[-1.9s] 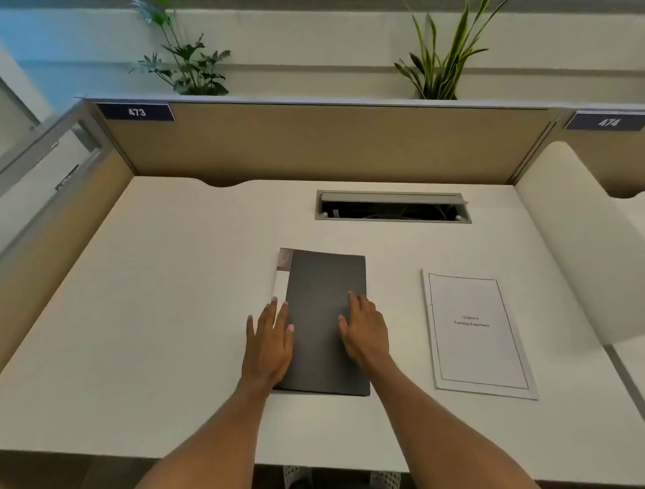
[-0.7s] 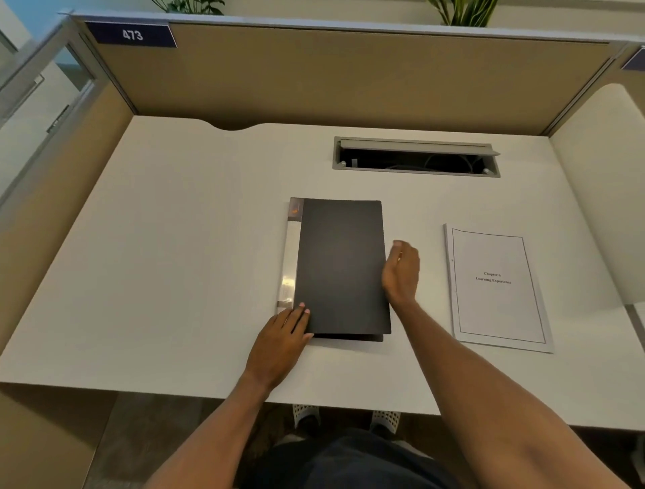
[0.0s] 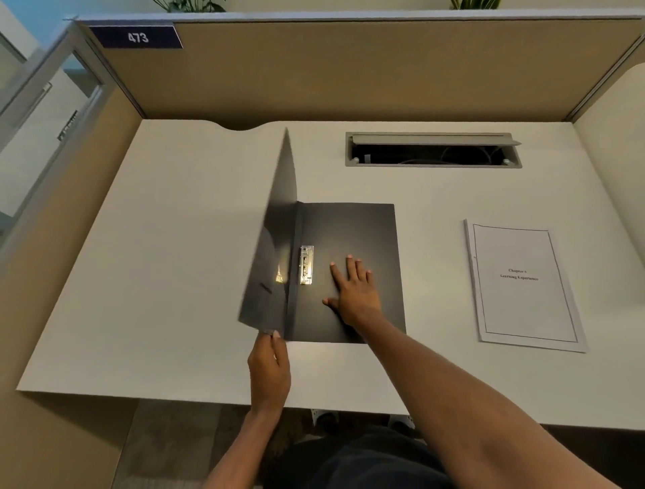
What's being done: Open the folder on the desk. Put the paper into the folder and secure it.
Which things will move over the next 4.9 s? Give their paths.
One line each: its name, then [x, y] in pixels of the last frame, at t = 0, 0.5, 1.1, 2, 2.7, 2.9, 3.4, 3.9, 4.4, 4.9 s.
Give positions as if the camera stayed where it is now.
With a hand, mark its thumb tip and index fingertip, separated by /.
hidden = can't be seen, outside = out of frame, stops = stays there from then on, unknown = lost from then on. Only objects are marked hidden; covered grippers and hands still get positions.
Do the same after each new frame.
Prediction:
dark gray folder: [317, 267] [295, 268] stops
left hand: [278, 334]/[287, 342] [234, 329]/[191, 329] [301, 297]/[269, 269] [311, 299]/[277, 272] [314, 300]/[278, 271] [314, 300]/[277, 271] [314, 303]/[278, 273] [315, 298]/[277, 271] [343, 282]/[325, 256] [479, 288]/[459, 269]
right hand: [324, 297]/[335, 260] [324, 296]/[335, 259] [324, 296]/[334, 259] [298, 277]/[341, 255] [300, 272]/[337, 257] [297, 253]/[315, 245] [301, 228]/[304, 234] [311, 228]/[312, 225] [384, 243]/[393, 236] [547, 276]/[560, 272]

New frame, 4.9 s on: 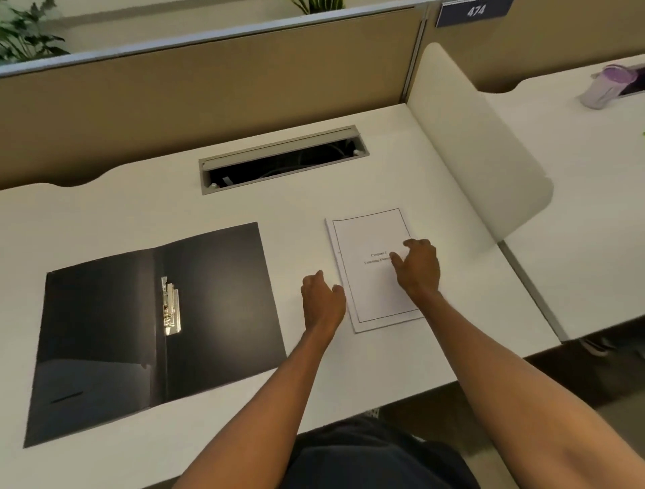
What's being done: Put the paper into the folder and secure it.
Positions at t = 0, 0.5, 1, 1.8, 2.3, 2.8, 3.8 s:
white printed paper stack: [377, 267] [382, 264] [382, 265] [354, 266] [262, 279] [229, 291] [223, 299]
left hand: [334, 286]/[318, 271] [359, 283]/[349, 285] [347, 285]/[346, 277] [314, 289]/[312, 283] [215, 308]/[214, 300] [145, 323]/[137, 300] [166, 334]/[153, 300]
right hand: [393, 254]/[406, 246] [414, 263]/[427, 257] [415, 269]/[425, 261] [393, 249]/[397, 248] [303, 276]/[302, 275] [264, 287]/[265, 285] [255, 294]/[262, 293]

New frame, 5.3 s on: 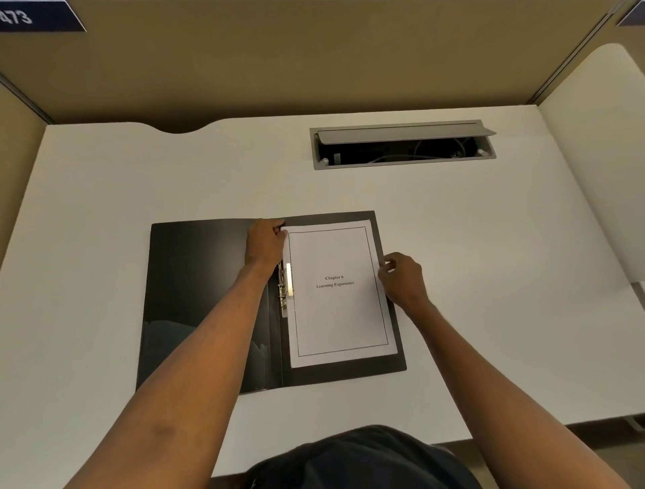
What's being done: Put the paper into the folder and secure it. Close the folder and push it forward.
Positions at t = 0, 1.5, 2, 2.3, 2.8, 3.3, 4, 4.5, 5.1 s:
left hand: [282, 232]/[284, 233] [283, 236]/[286, 234] [277, 253]/[273, 259] [276, 255]/[275, 264] [280, 292]/[279, 293] [288, 304]/[270, 310] [289, 309]/[272, 314] [277, 308]/[267, 314] [169, 303]/[141, 297]
right hand: [385, 270]/[383, 266] [376, 336]/[378, 300] [378, 335]/[377, 299] [380, 337]/[377, 300] [379, 337]/[378, 301] [379, 337]/[377, 301] [378, 338]/[377, 302] [378, 336]/[380, 300] [310, 353]/[315, 314]

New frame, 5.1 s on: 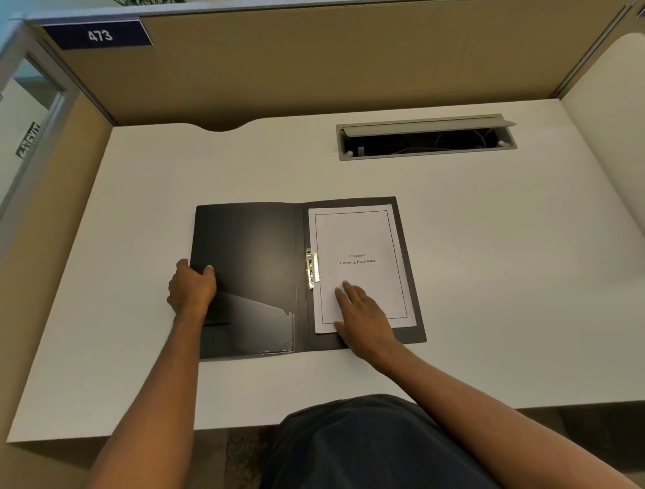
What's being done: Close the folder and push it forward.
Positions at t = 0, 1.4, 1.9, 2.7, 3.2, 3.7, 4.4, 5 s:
dark gray folder: [299, 274] [362, 266] [363, 266] [362, 270] [361, 273] [359, 272] [316, 239] [289, 178]
left hand: [211, 269]/[187, 265] [367, 268]/[363, 227] [385, 291]/[380, 249] [338, 271]/[316, 244] [322, 265]/[311, 261] [315, 271]/[309, 260] [276, 237]/[264, 230] [253, 173]/[244, 171]
right hand: [334, 321]/[339, 286] [390, 240]/[392, 218] [400, 280]/[410, 256] [384, 297]/[397, 261] [390, 294]/[396, 263] [395, 276]/[413, 255] [347, 241]/[364, 219] [314, 175]/[330, 160]

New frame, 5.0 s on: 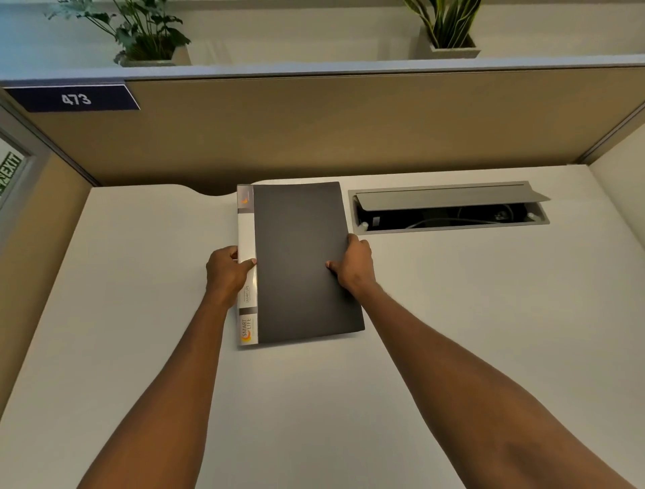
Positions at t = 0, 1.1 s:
left hand: [255, 259]/[243, 253] [255, 277]/[237, 268]
right hand: [328, 261]/[345, 241] [335, 279]/[345, 266]

